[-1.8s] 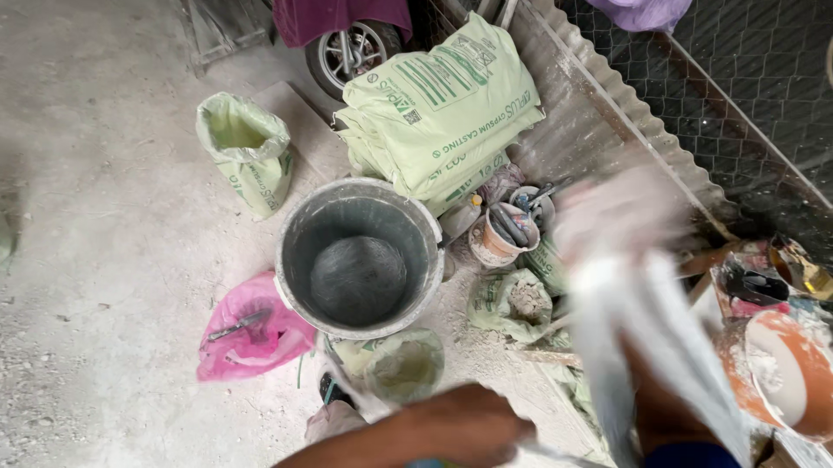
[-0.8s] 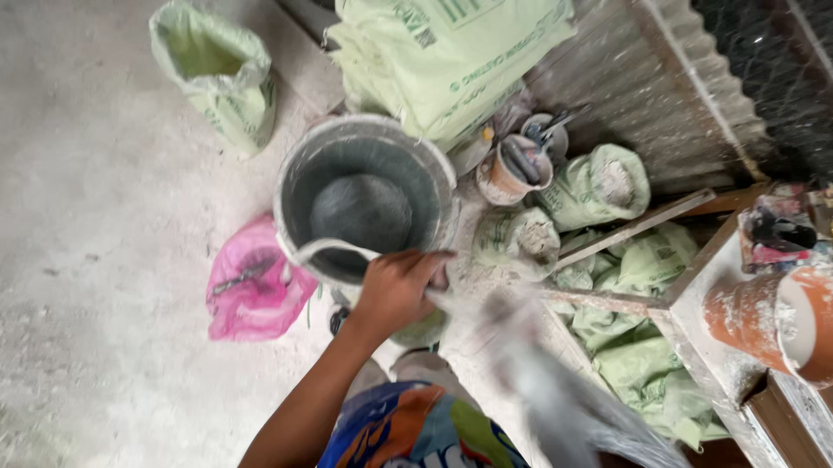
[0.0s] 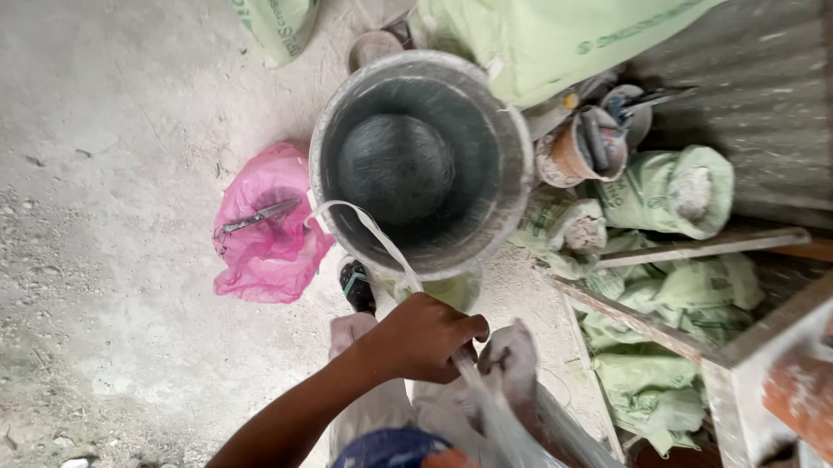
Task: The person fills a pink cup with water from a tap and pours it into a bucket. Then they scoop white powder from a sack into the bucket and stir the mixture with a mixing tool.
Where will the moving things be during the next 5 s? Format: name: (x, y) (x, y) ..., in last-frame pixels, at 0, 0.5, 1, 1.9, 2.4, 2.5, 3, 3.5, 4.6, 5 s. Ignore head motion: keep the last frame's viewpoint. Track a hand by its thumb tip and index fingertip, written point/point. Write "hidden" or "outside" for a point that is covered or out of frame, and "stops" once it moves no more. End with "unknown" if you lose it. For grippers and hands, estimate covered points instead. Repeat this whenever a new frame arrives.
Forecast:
bundle of white fibers: (514, 416) (521, 335) (616, 421) outside outside outside outside outside (640, 327) (624, 325)
knife: (258, 216) (258, 215) (301, 253) (628, 387) (571, 377) (580, 338) (491, 292) (587, 365) hidden hidden
white fiber strand: (371, 231) (398, 268) (461, 293) (506, 376) (467, 302) (458, 257) (351, 236) stops
left hand: (463, 364)/(481, 342) (276, 202)/(263, 181) (298, 256)/(317, 256) (611, 409)/(580, 399) (602, 381)/(572, 364) (617, 335)/(570, 318) (499, 309)/(501, 263) (587, 405)/(573, 378) (620, 361)/(594, 337) (664, 433)/(658, 397)
right hand: (494, 342)/(494, 338) (505, 286)/(509, 282) (596, 316)/(610, 317) outside outside outside outside (734, 435)/(721, 400) (592, 389)/(581, 357) (579, 310)/(587, 272)

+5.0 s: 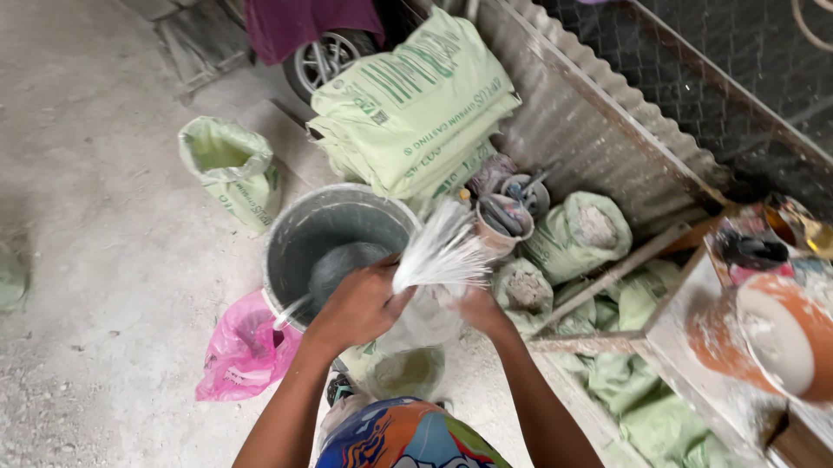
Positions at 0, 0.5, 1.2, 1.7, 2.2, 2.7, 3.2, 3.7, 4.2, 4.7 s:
bundle of white fibers: (433, 270) (448, 271) (502, 302) (485, 305) (452, 323) (546, 283) (652, 237) (617, 245) (665, 244) (663, 244)
knife: hidden hidden (383, 276) (423, 277) (414, 272) hidden hidden hidden (393, 321) (459, 333)
left hand: (413, 290)/(415, 278) (458, 263)/(454, 268) (387, 298)/(386, 278) (401, 298)/(417, 271) (406, 275)/(405, 260) (384, 245)/(376, 248) (419, 395)/(409, 379) (435, 335)/(428, 316) (382, 332)/(380, 327) (432, 365)/(426, 347)
right hand: (439, 292)/(440, 267) (451, 289)/(455, 262) (499, 295)/(495, 289) (472, 303)/(481, 267) (446, 322)/(452, 295) (544, 296)/(550, 272) (651, 245)/(643, 242) (622, 237)/(601, 256) (662, 254)/(660, 249) (646, 271)/(626, 260)

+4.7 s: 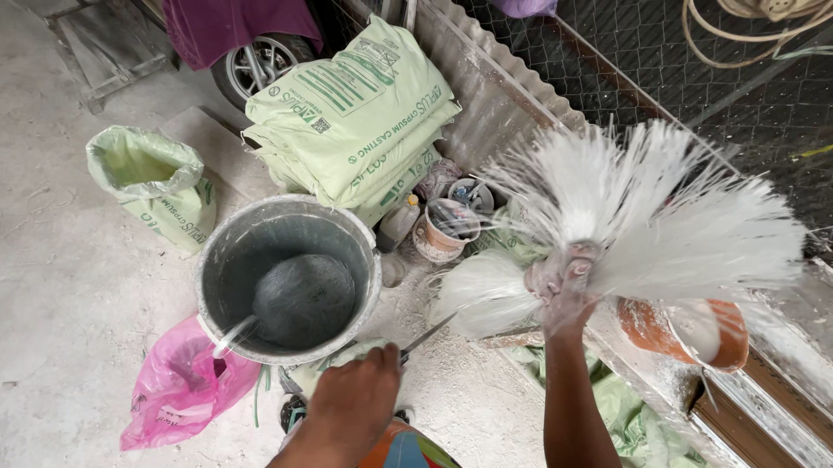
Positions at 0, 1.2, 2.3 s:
bundle of white fibers: (599, 241) (360, 321) (308, 309)
left hand: (391, 379)/(384, 361) (366, 332)/(360, 319) (330, 284)/(320, 284)
right hand: (586, 267)/(568, 258) (393, 352)/(368, 328) (336, 324)/(317, 315)

